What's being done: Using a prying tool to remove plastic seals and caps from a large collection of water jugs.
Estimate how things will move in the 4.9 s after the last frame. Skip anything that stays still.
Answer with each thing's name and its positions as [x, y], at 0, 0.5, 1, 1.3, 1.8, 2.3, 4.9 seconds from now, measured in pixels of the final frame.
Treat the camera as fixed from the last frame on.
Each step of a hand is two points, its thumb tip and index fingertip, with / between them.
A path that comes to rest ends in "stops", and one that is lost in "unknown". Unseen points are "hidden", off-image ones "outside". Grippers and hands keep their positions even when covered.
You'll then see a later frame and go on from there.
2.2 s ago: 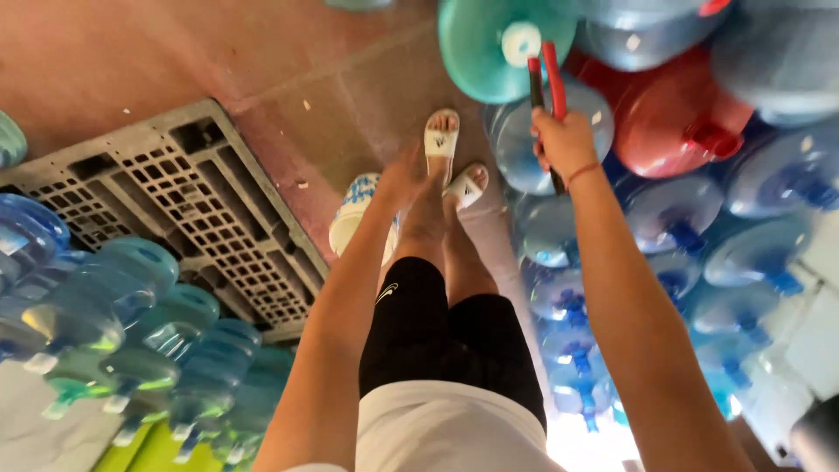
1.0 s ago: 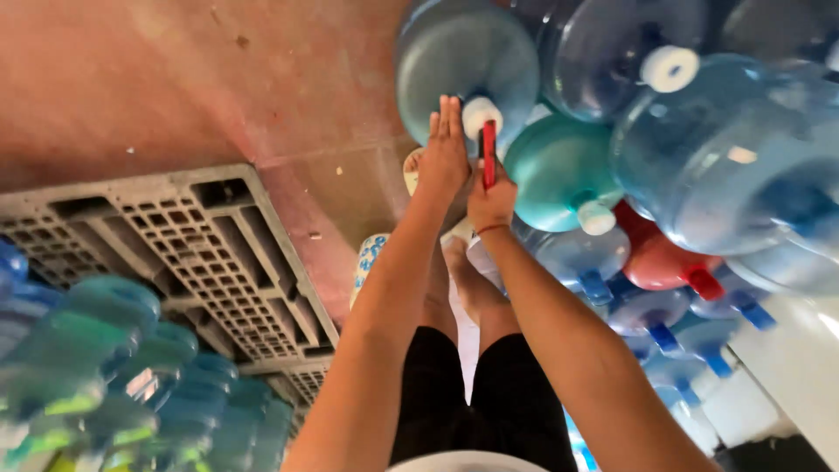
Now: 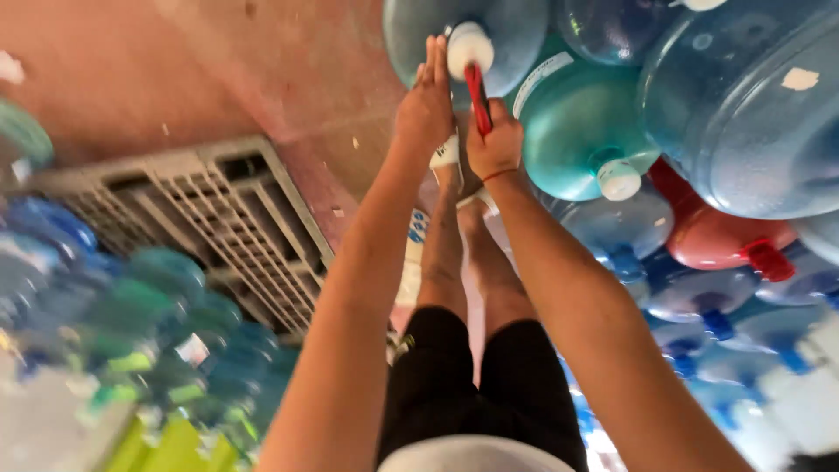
red-handled pliers: [478, 100] [543, 227] [631, 291] [674, 95] [649, 35] [615, 53] [364, 131]
white jug cap: [469, 51] [552, 195] [600, 247] [606, 147] hidden hidden hidden
left hand: [434, 109]/[439, 55] [469, 155]/[454, 136] [573, 204]/[555, 156] [562, 143]/[574, 95] [585, 13]/outside outside outside
right hand: [475, 119]/[482, 124] [531, 224]/[536, 224] [606, 308]/[607, 332] [648, 112]/[623, 144] [638, 38]/[617, 63] [603, 56]/[592, 64] [326, 128]/[350, 164]

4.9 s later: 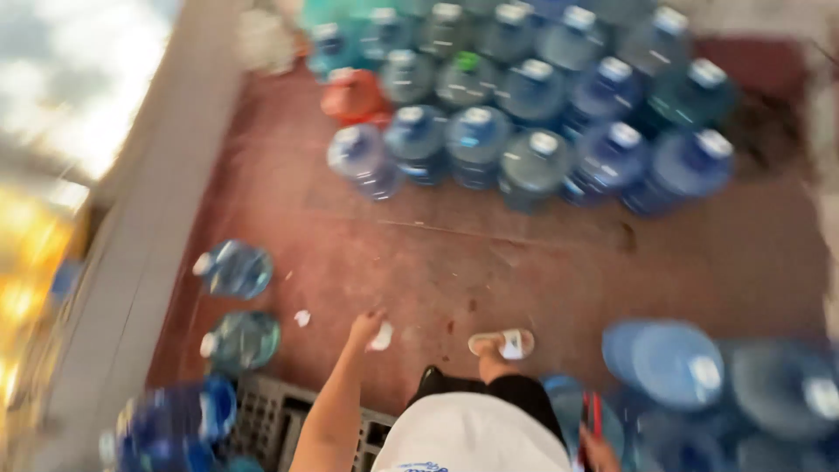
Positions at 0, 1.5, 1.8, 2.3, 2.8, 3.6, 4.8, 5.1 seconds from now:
red-handled pliers: [591, 422] [708, 306] [685, 297] [664, 273] [829, 301] [775, 303] outside outside
white jug cap: [705, 374] [705, 374] [730, 311] [716, 281] outside hidden hidden hidden
white jug cap: [822, 395] [822, 395] [822, 395] [822, 395] [822, 395] [794, 311] outside outside
left hand: [397, 310]/[388, 316] [687, 287]/[707, 306] [686, 285]/[708, 305] [685, 250]/[671, 261] outside [775, 290]/[827, 307] outside outside
right hand: [576, 415]/[573, 438] [707, 298]/[687, 292] [689, 292]/[675, 288] [669, 270]/[664, 269] [818, 293]/[805, 292] [785, 301]/[770, 297] outside outside

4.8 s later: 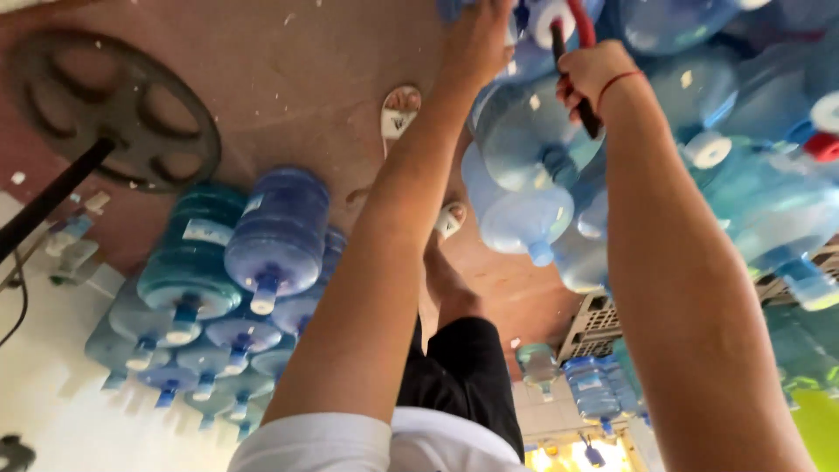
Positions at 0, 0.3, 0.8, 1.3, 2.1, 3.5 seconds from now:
red-handled pliers: [575, 50] [555, 49] [545, 133] [600, 299] [705, 5] [702, 197]
white jug cap: hidden hidden [477, 46] [533, 266] outside [627, 111]
white jug cap: [527, 22] outside [557, 101] [592, 248] outside [682, 91]
white jug cap: [551, 22] [551, 13] [550, 85] [563, 272] hidden [605, 137]
left hand: [509, 51]/outside [513, 6]/outside [504, 74]/[485, 27] [558, 316]/[566, 246] outside [641, 135]/[670, 102]
right hand: [565, 71]/[561, 86] [542, 68]/[521, 92] [527, 133]/[519, 151] [594, 305]/[568, 326] [683, 32]/[657, 49] [691, 202]/[676, 216]

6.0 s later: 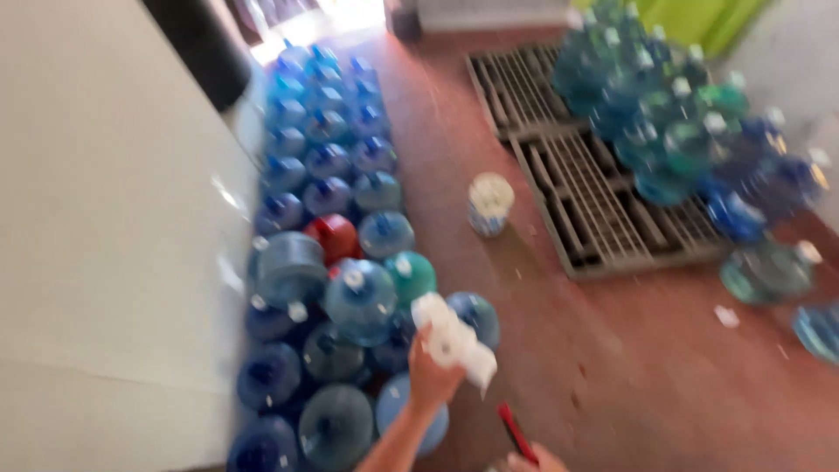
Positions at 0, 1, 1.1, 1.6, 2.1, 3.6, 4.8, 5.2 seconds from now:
white jug cap: [446, 344] [637, 213] [626, 197] [598, 185] [576, 169] [491, 141] [495, 115] [503, 132]
white jug cap: [430, 312] [652, 165] [645, 152] [607, 128] [575, 105] hidden hidden hidden
white jug cap: hidden hidden hidden [628, 128] [598, 104] hidden hidden hidden
white jug cap: [477, 364] [683, 206] [674, 185] [655, 151] [619, 122] [511, 99] [515, 59] hidden
white jug cap: hidden hidden hidden [657, 149] [587, 81] hidden hidden hidden
left hand: [461, 358]/[431, 321] [676, 198]/[655, 183] [670, 178]/[646, 171] [661, 143]/[638, 140] [586, 118]/[599, 113] [508, 94]/[491, 103] [497, 70]/[484, 87] [510, 91]/[492, 104]
right hand: [523, 459]/[524, 444] [716, 227]/[686, 221] [763, 178]/[742, 181] [671, 149]/[649, 147] [598, 91]/[607, 73] [526, 113]/[523, 103] [520, 61]/[513, 58] [528, 99]/[520, 115]

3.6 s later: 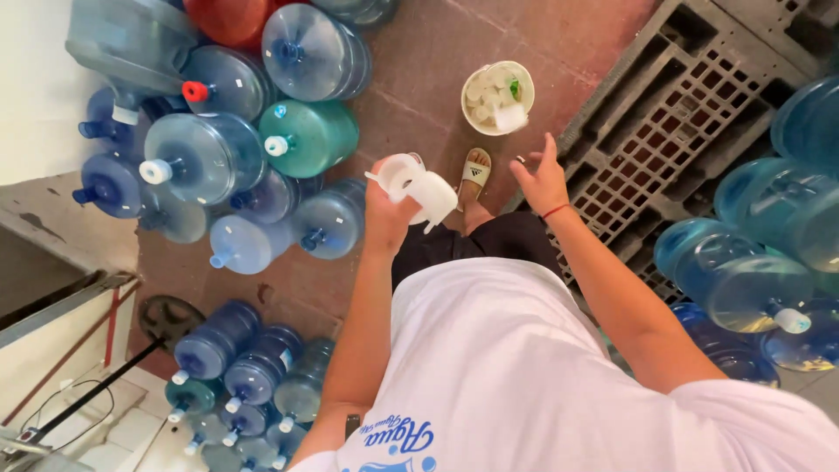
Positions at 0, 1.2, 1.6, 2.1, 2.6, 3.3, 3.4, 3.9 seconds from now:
red-handled pliers: hidden hidden hidden hidden hidden hidden [175, 361] [157, 78]
white jug cap: [400, 177] [456, 133] [460, 154] [486, 100] hidden hidden hidden hidden
white jug cap: [433, 197] [494, 159] hidden hidden hidden hidden hidden hidden
white jug cap: [155, 172] [155, 172] [155, 172] [155, 172] [155, 172] [155, 172] [155, 172] [183, 173]
left hand: [431, 190]/[408, 161] [440, 147]/[434, 114] [463, 168]/[443, 136] [413, 155]/[396, 121] [442, 180]/[426, 165] [338, 223]/[339, 225] [304, 225]/[305, 228] [195, 178]/[168, 165]
right hand: [513, 166]/[546, 132] [481, 186]/[504, 143] [499, 186]/[494, 167] [512, 141]/[550, 104] [361, 328]/[348, 321] [174, 387]/[215, 384] [162, 344]/[197, 353] [173, 144]/[162, 113]

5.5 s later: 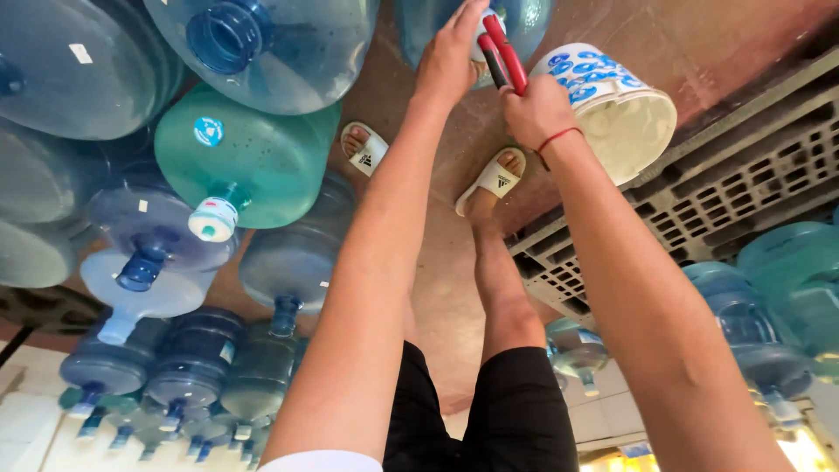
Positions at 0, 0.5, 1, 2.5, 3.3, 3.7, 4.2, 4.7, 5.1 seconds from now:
red-handled pliers: [503, 59] [483, 84] [508, 255] outside [86, 32] [112, 89] [163, 124] [294, 144] [85, 137]
white jug cap: [489, 26] [484, 34] [490, 217] hidden hidden hidden hidden hidden hidden
left hand: [470, 61]/outside [455, 55]/[472, 8] [511, 212]/[491, 163] [217, 211]/[177, 188] [134, 89]/[41, 36] outside outside unknown
right hand: [507, 89]/[514, 112] [473, 92]/[474, 110] [498, 261]/[506, 271] outside [94, 44]/[113, 49] [118, 108]/[135, 111] [180, 149]/[204, 158] [302, 171]/[342, 198] [113, 183]/[171, 187]

